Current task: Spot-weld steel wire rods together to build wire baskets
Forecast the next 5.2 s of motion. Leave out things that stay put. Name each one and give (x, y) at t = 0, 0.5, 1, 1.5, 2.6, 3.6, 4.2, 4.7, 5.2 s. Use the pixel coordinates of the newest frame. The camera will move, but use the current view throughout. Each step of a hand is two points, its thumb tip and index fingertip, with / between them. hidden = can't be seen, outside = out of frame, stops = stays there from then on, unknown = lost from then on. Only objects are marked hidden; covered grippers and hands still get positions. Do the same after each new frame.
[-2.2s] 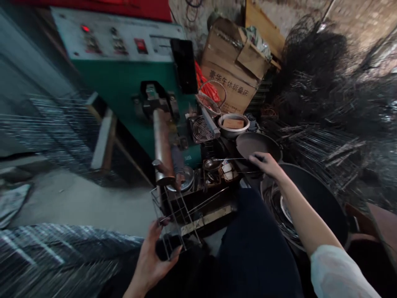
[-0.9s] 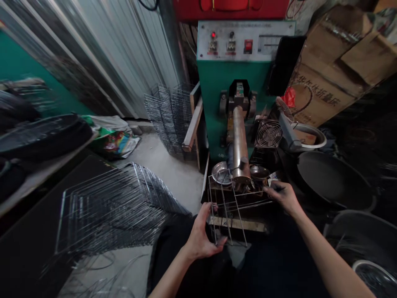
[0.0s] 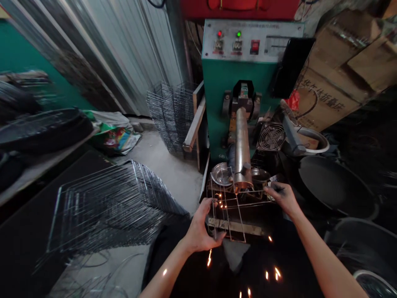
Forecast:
wire basket frame: (228, 211) (229, 206) (228, 207) (225, 219) (223, 242) (223, 222) (227, 214) (229, 211) (229, 211)
U-shaped steel wire: (247, 197) (254, 197) (254, 196) (256, 204) (257, 223) (247, 207) (249, 199) (251, 197) (251, 196)
left hand: (221, 233)/(214, 199) (219, 232)/(215, 199) (218, 232)/(215, 198) (216, 249)/(211, 211) (213, 295)/(213, 230) (218, 256)/(211, 214) (223, 245)/(213, 205) (225, 241)/(214, 200) (226, 239)/(217, 200)
right hand: (265, 187)/(278, 196) (273, 188)/(280, 198) (274, 190)/(274, 198) (280, 204)/(281, 212) (269, 226)/(267, 225) (264, 199)/(274, 202) (264, 189)/(275, 195) (266, 187)/(276, 192) (266, 187)/(276, 191)

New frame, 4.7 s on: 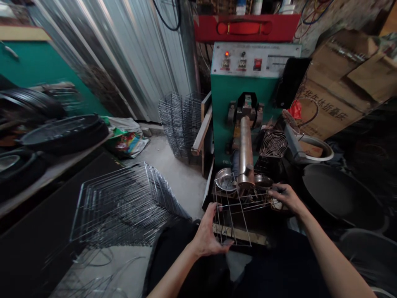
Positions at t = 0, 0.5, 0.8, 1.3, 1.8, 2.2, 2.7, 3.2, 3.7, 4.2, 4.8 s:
wire basket frame: (232, 214) (232, 213) (232, 211) (232, 212) (230, 212) (230, 205) (231, 201) (230, 208) (235, 280) outside outside
U-shaped steel wire: (253, 200) (253, 199) (254, 198) (253, 200) (250, 201) (249, 197) (249, 194) (251, 200) (262, 199) (256, 211) (249, 218)
left hand: (228, 243)/(217, 203) (229, 240)/(221, 202) (228, 239)/(221, 203) (229, 241)/(221, 202) (229, 238)/(219, 203) (228, 230)/(218, 196) (231, 224)/(220, 193) (228, 235)/(218, 200) (203, 278)/(205, 254) unknown
right hand: (268, 191)/(278, 197) (268, 190)/(278, 196) (268, 190)/(279, 196) (269, 207)/(265, 200) (261, 199)/(266, 205) (257, 192)/(263, 198) (256, 190)/(262, 196) (263, 194)/(267, 196) (294, 226)/(287, 214) (284, 231)/(275, 225) (266, 231)/(262, 223)

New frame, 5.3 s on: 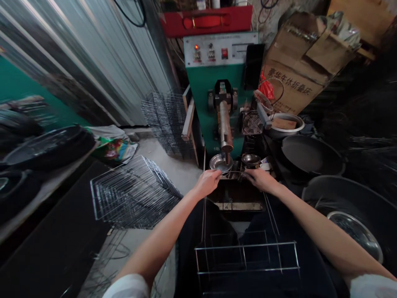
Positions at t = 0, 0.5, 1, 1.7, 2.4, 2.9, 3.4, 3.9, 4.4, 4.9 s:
wire basket frame: (245, 247) (245, 240) (246, 238) (248, 238) (257, 240) (249, 227) (219, 203) (211, 196) (208, 193) (206, 189)
U-shaped steel wire: (232, 172) (229, 166) (228, 166) (228, 164) (275, 177) (274, 176) (248, 182) (237, 177) (231, 178) (227, 175)
short steel rod: hidden hidden hidden hidden hidden hidden hidden hidden (245, 169) (233, 159)
left hand: (220, 176)/(221, 179) (217, 169)/(217, 174) (216, 169)/(217, 173) (217, 168)/(218, 172) (215, 242)/(219, 216) (225, 241)/(220, 212) (217, 224)/(202, 201) (213, 217)/(197, 195) (210, 217)/(196, 193) (207, 211)/(196, 186)
right hand: (244, 176)/(244, 179) (240, 168)/(242, 172) (239, 168)/(241, 172) (239, 167)/(243, 173) (298, 202)/(293, 200) (318, 206)/(308, 203) (333, 233)/(331, 236) (331, 212)/(329, 216) (249, 172)/(246, 171) (244, 160)/(239, 160)

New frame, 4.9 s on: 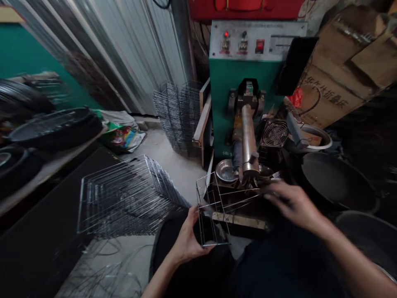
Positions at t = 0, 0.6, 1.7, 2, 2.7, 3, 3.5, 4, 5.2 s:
wire basket frame: (214, 210) (213, 209) (212, 205) (212, 203) (212, 202) (211, 198) (211, 193) (213, 192) (213, 199)
U-shaped steel wire: (242, 197) (236, 197) (234, 193) (234, 192) (237, 193) (236, 192) (235, 188) (238, 190) (281, 189)
left hand: (212, 241)/(203, 205) (211, 241)/(200, 204) (211, 234)/(200, 200) (210, 233)/(201, 200) (208, 230)/(200, 197) (208, 225)/(199, 194) (207, 220)/(198, 189) (209, 224)/(199, 186) (207, 248)/(196, 194)
right hand: (273, 190)/(265, 188) (254, 199)/(243, 194) (251, 194)/(241, 189) (252, 193)/(241, 188) (255, 188)/(251, 188) (254, 186)/(250, 185) (252, 182)/(251, 184) (262, 183)/(260, 182) unknown

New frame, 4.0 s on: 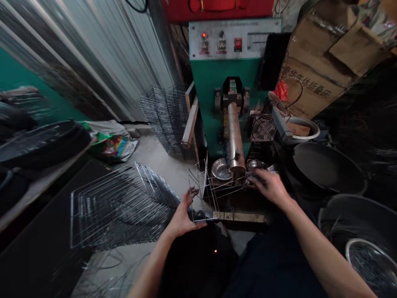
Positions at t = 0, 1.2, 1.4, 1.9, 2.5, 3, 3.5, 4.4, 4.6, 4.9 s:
wire basket frame: (206, 192) (202, 198) (202, 199) (190, 196) (185, 189) (184, 184) (185, 179) (185, 173) (188, 170) (185, 167)
U-shaped steel wire: (231, 187) (266, 181) (267, 176) (266, 166) (264, 152) (260, 150) (263, 148) (262, 143) (260, 140) (257, 135)
left hand: (206, 223)/(192, 187) (197, 245)/(186, 196) (199, 238)/(182, 193) (186, 238)/(172, 191) (180, 235)/(164, 188) (176, 225)/(162, 184) unknown

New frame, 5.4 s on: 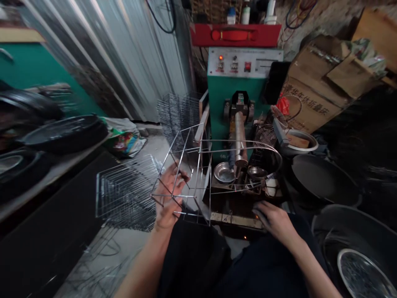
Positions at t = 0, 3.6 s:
left hand: (179, 198)/(176, 166) (219, 221)/(211, 200)

